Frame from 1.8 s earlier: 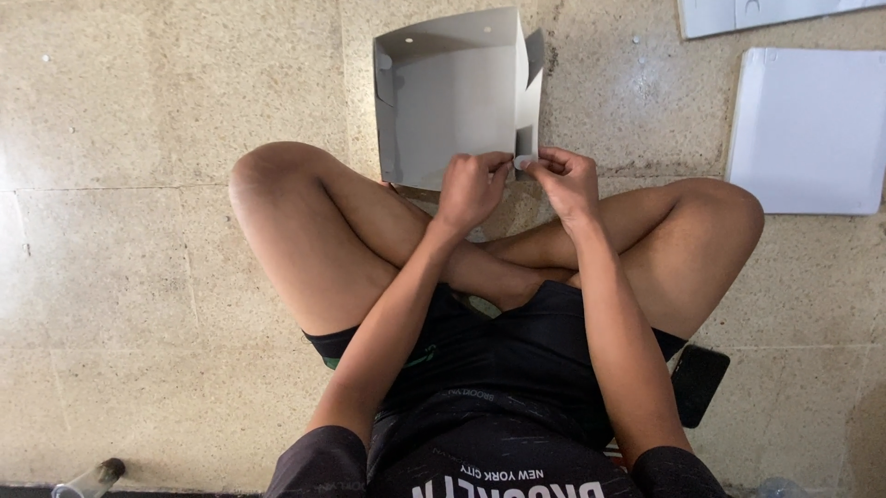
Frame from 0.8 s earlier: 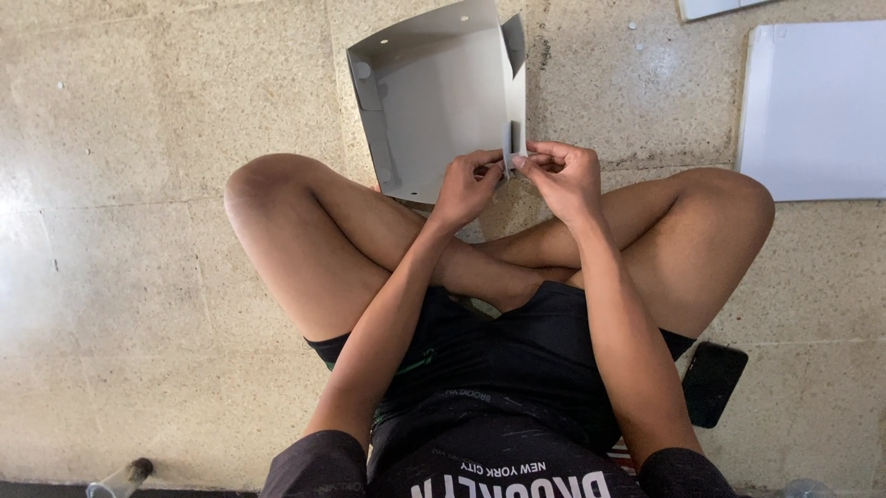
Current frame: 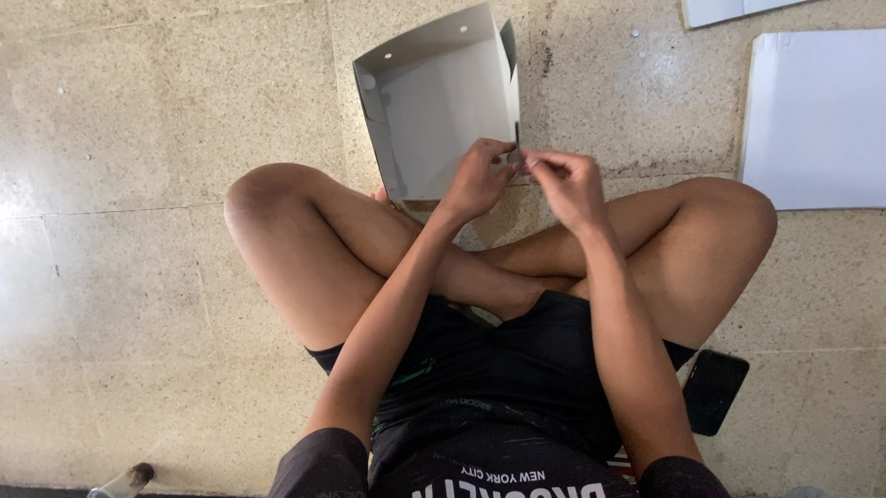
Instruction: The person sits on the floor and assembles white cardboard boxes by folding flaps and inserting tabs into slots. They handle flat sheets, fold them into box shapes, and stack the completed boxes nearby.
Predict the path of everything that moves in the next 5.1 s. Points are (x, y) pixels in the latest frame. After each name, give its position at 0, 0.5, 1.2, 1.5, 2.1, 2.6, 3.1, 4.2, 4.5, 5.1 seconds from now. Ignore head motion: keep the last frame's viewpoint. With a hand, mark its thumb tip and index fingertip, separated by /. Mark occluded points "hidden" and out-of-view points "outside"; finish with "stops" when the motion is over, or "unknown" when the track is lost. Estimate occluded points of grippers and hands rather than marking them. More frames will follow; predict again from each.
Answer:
white cardboard box: (438, 108) (458, 143) (467, 152) stops
left hand: (522, 164)/(521, 149) (540, 93)/(522, 89) (535, 124)/(541, 107) (535, 121)/(541, 107) (540, 121)/(546, 116) (537, 120)/(545, 120) (546, 126)/(545, 111) (557, 136)/(550, 115) (544, 127)/(544, 120) (548, 125)/(549, 116)
right hand: (524, 159)/(521, 157) (532, 134)/(545, 109) (555, 115)/(551, 122) (551, 118)/(547, 123) (550, 117)/(548, 123) (550, 121)/(545, 122) (548, 128)/(549, 123) stops

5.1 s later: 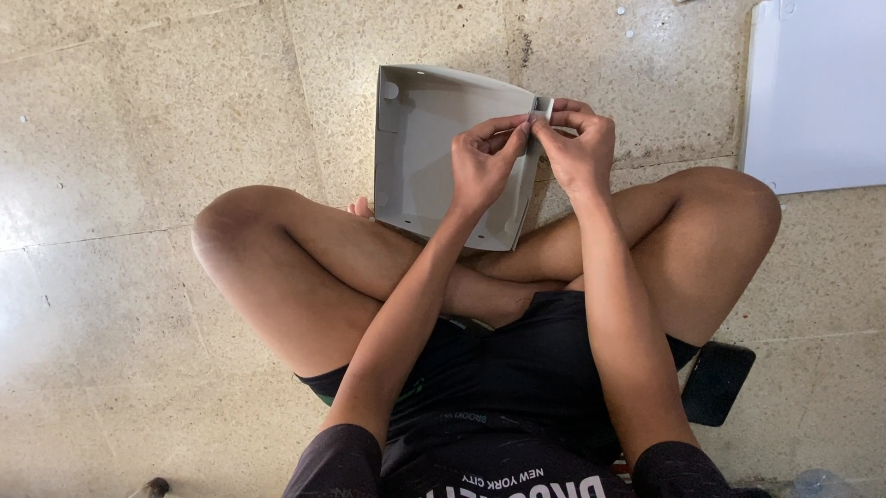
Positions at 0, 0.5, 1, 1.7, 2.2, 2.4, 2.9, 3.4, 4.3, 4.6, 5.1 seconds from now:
white cardboard box: (447, 155) (443, 152) (449, 149) (448, 155) (468, 81) (461, 80) (414, 80) (402, 97) (428, 89) (445, 80) (435, 74)
left hand: (528, 125)/(529, 115) (517, 114)/(519, 99) (527, 118)/(526, 91) (401, 134)/(354, 98) (437, 193)/(393, 138) (427, 162)/(401, 152) (377, 142)/(314, 107) (428, 173)/(438, 174) (413, 177)/(342, 126) (418, 158)/(403, 127) (401, 156)/(336, 115)
right hand: (531, 120)/(537, 121) (536, 117)/(537, 113) (538, 118)/(527, 105) (516, 159)/(544, 124) (488, 186)/(545, 108) (497, 163)/(533, 112) (514, 172)/(543, 130) (467, 176)/(469, 147) (481, 168)/(508, 121) (488, 156)/(512, 109) (487, 180)/(523, 113)

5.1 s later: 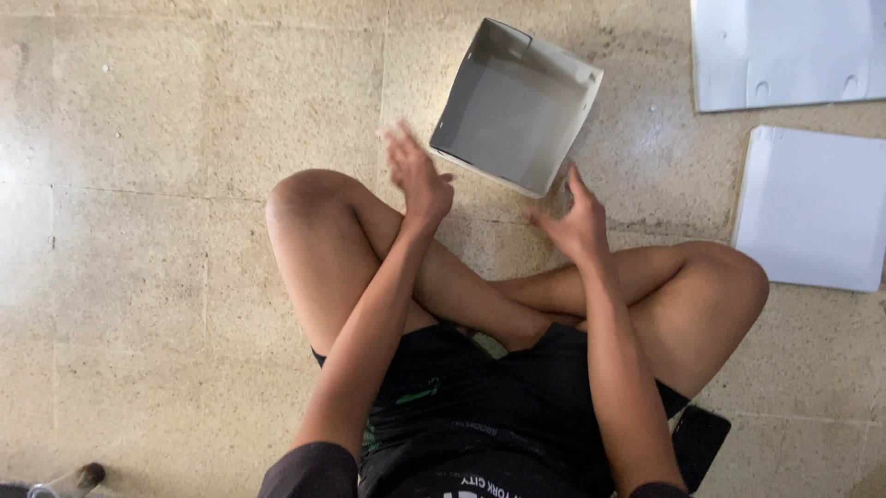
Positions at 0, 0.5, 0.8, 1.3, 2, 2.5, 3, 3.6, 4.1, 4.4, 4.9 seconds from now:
white cardboard box: (516, 108) (510, 101) (516, 123) (516, 117) (362, 66) (344, 67) stops
white cardboard lid sheet: (814, 208) (814, 208) (814, 208) (814, 208) (814, 208) (814, 208) (814, 208) (766, 16) (741, 26) (752, 43) (675, 28)
left hand: (453, 174)/(409, 127) (468, 164)/(434, 124) (491, 204)/(429, 135) (479, 183)/(448, 138) (438, 141)/(372, 103) (476, 163)/(466, 128) (504, 188)/(506, 160) (621, 70)/(652, 18) (615, 55)/(679, 11) (606, 83)/(666, 21) (633, 121)/(657, 40)
right hand: (532, 206)/(571, 159) (549, 197)/(606, 139) (530, 195)/(594, 146) (529, 182)/(566, 158) (408, 155)/(409, 134) (554, 114)/(561, 93) (816, 143)/outside (705, 68)/(708, 76) (682, 79)/(681, 93) (656, 90)/(672, 114) (692, 84)/(674, 124)

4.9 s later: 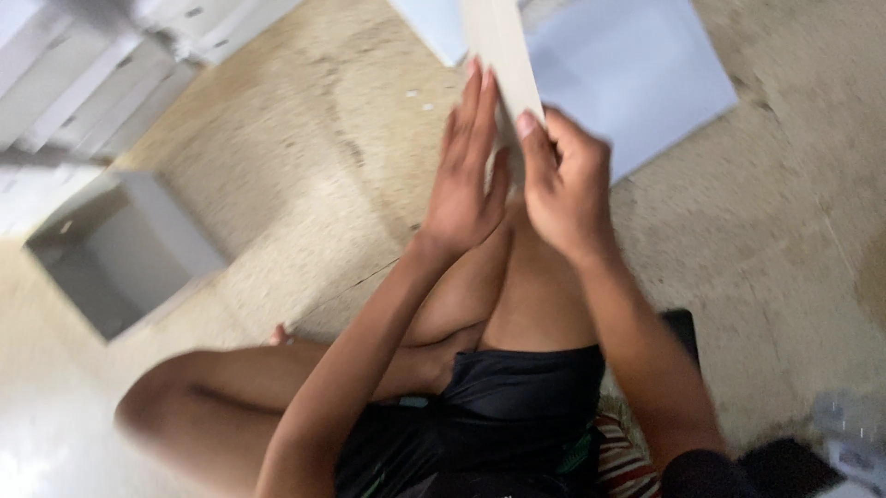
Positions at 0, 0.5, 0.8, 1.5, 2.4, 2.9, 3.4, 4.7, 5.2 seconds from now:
white cardboard lid sheet: (501, 69) (461, 189) (479, 191) (456, 192) (470, 171) (471, 167) (468, 164) (465, 157) (461, 155)
left hand: (502, 155)/(489, 83) (393, 211)/(373, 195) (411, 218)/(406, 202) (405, 229)/(394, 183) (421, 271)/(411, 208) (405, 233)/(403, 215) (423, 232)/(415, 225) (423, 226)/(417, 218) (425, 242)/(415, 219)
right hand: (527, 118)/(529, 154) (524, 195)/(519, 206) (524, 199)/(526, 190) (502, 224)/(506, 187) (535, 202)/(524, 194) (517, 242)/(505, 212) (512, 222)/(510, 205) stops

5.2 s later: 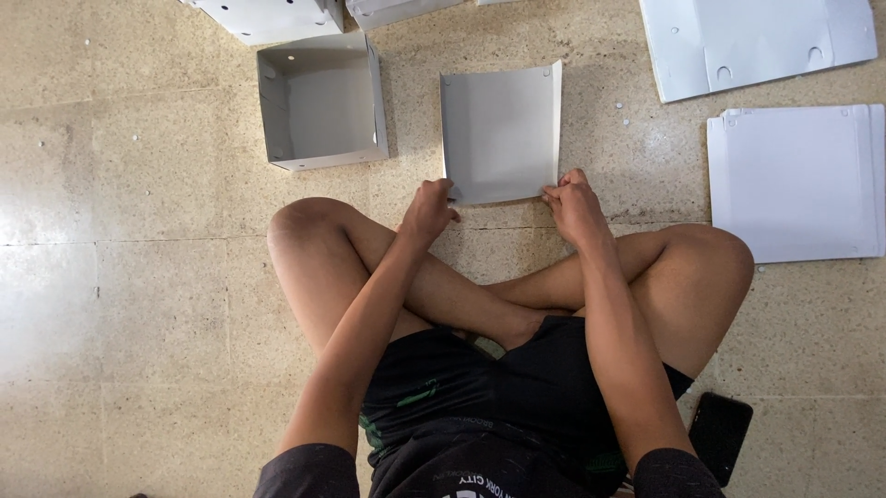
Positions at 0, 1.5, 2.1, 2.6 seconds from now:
white cardboard lid sheet: (501, 134) (491, 130) (496, 125) (500, 112)
left hand: (459, 213)/(452, 190) (459, 206)/(447, 196) (468, 207)/(465, 203) (501, 200)/(499, 195)
right hand: (545, 197)/(544, 191) (540, 185)/(553, 164) (551, 177)/(589, 156) (511, 184)/(515, 173)

